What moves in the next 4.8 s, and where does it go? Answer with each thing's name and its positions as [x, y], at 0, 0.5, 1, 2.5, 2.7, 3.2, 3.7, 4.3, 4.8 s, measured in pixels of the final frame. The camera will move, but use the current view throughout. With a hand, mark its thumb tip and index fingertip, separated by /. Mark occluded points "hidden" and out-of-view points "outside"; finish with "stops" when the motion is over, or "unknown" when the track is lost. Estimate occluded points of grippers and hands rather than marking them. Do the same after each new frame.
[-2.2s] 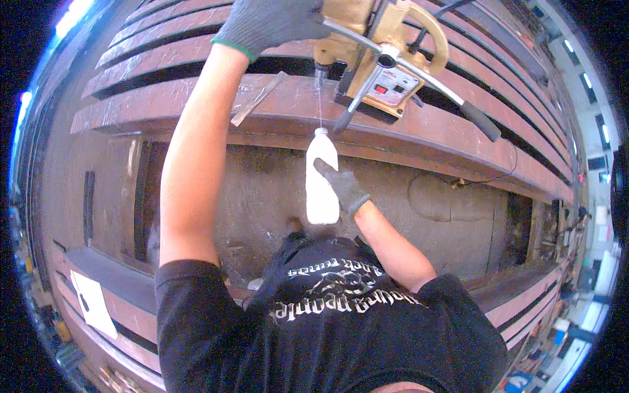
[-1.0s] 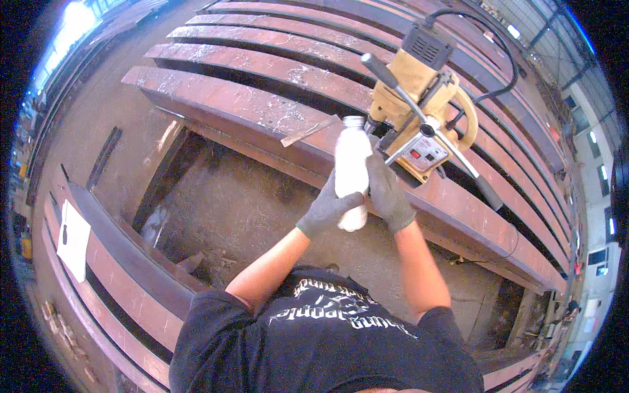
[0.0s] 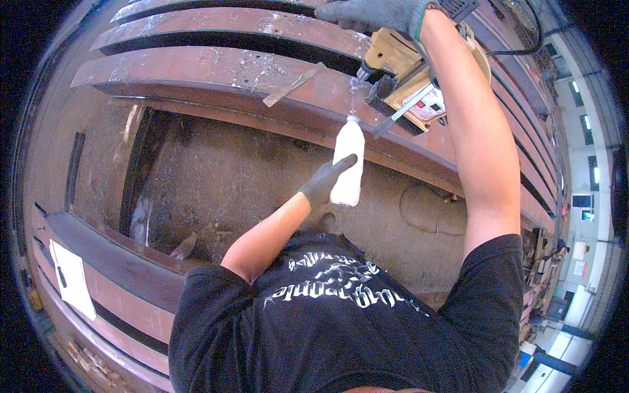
plastic bottle of white coolant: [348, 163] [354, 165] stops
left hand: [355, 158]/[358, 165] [362, 158]/[364, 167] stops
right hand: [322, 11]/[338, 11] [321, 9]/[339, 10] [315, 10]/[333, 9] [310, 12]/[336, 19] [309, 12]/[336, 21] [308, 11]/[329, 16] [304, 13]/[320, 16] [304, 13]/[322, 18] [299, 17]/[321, 21]

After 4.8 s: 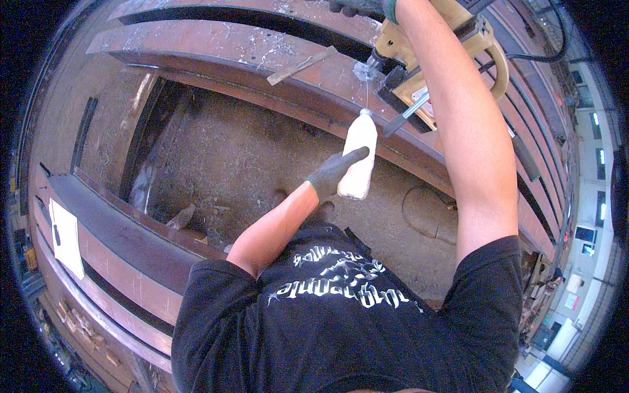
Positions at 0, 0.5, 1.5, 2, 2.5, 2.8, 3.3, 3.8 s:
right hand: outside outside/[336, 0] outside/[346, 4] outside/[343, 4] outside/[341, 5] outside/[338, 6] outside/[332, 6] outside/[331, 4]

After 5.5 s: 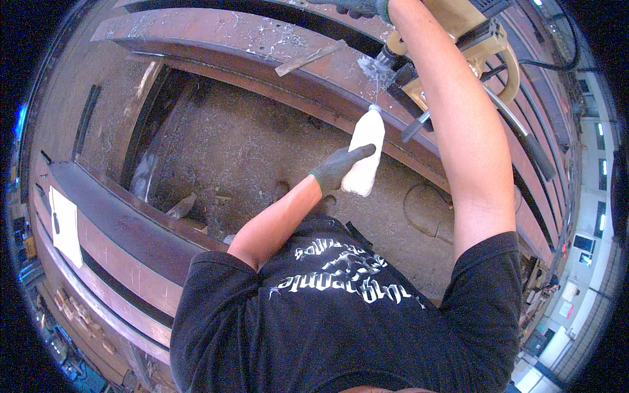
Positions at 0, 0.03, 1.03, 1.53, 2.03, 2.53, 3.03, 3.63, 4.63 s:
yellow magnetic drill with three-spoke feed handle: [437, 57] [438, 57] [453, 46] [457, 41] [455, 31] [461, 34] stops
right hand: outside outside outside [309, 2]/[335, 5] [311, 1]/[333, 7] [310, 5]/[332, 6] [309, 8]/[327, 4] [306, 9]/[331, 8] [310, 10]/[333, 11]

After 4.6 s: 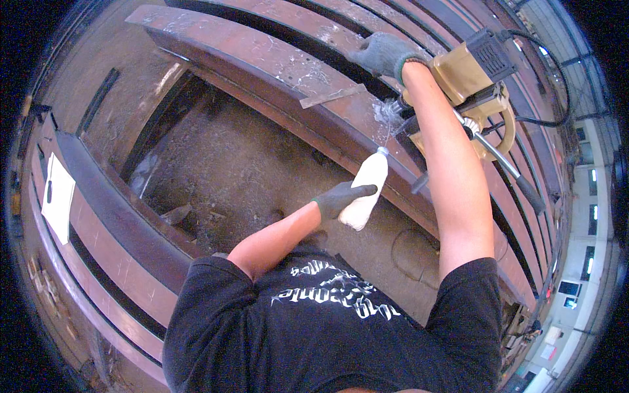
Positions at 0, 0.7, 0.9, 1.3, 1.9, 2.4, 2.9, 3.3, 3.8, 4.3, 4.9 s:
plastic bottle of white coolant: [366, 190] [362, 184] [355, 177] [331, 159] [343, 184] [341, 180] [340, 178] [340, 177] [288, 63] [284, 36] [295, 43]
yellow magnetic drill with three-spoke feed handle: [469, 98] [470, 99] [469, 99] [471, 99] [469, 101] [469, 100] [468, 99] [464, 110] [460, 112] [451, 121] [450, 122]
left hand: [375, 189]/[373, 194] [367, 185]/[365, 191] [362, 181]/[358, 181] [341, 164]/[338, 163] [359, 190]/[350, 192] [360, 188]/[352, 191] [356, 187]/[351, 191] [351, 193]/[347, 190] [294, 83]/[280, 68] [296, 46]/[267, 32] [313, 106]/[319, 86]
right hand: [347, 55]/[365, 59] [349, 56]/[366, 57] [348, 56]/[364, 57] [350, 55]/[369, 59] [356, 59]/[370, 58] [356, 60]/[371, 60] [354, 60]/[371, 62] [353, 83]/[365, 82] [536, 220]/[531, 216] [431, 159]/[438, 157] [439, 154]/[444, 159]

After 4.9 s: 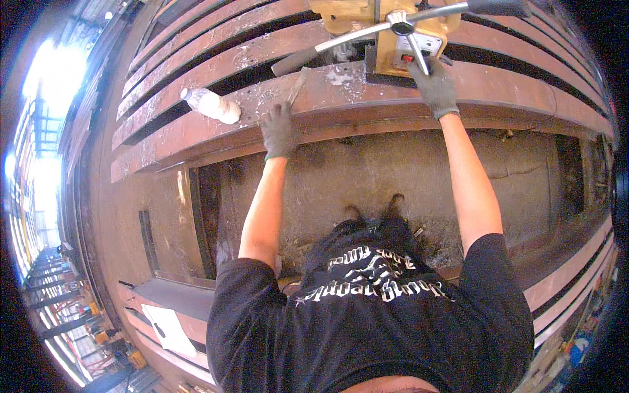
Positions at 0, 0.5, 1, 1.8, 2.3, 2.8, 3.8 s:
flat metal strip: [294, 92] [321, 63] [344, 85] [356, 108] [332, 86] [278, 87] [292, 106]
left hand: [288, 119]/[276, 102] [326, 82]/[326, 81] [335, 97]/[343, 76] [349, 137]/[341, 130] [319, 115]/[315, 114] [283, 108]/[273, 106] [267, 101]/[243, 88]
right hand: [412, 63]/[423, 62] [404, 65]/[415, 64] [399, 64]/[411, 62] [398, 66]/[407, 62] [398, 65]/[406, 61] [399, 66]/[408, 59] [424, 79]/[432, 78]

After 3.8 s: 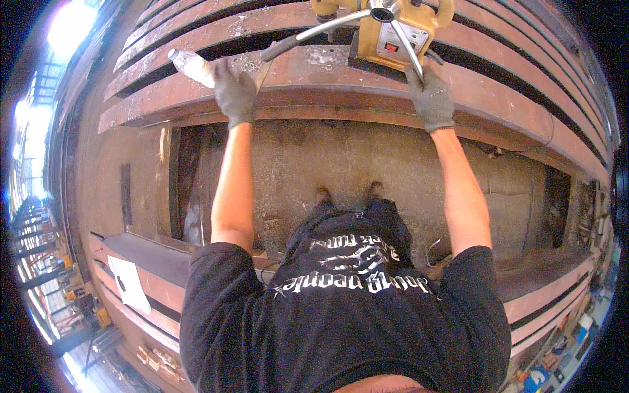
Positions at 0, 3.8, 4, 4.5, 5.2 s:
yellow magnetic drill with three-spoke feed handle: [387, 26] [408, 74] [407, 55] [380, 36] [406, 70]
left hand: [246, 70]/[225, 55] outside [314, 10]/[304, 9] [412, 39]/[397, 48] [351, 181]/[342, 186]
right hand: [405, 71]/[416, 73] [460, 55]/[467, 50] [467, 57]/[473, 52] [463, 65]/[465, 54] outside/[298, 11]

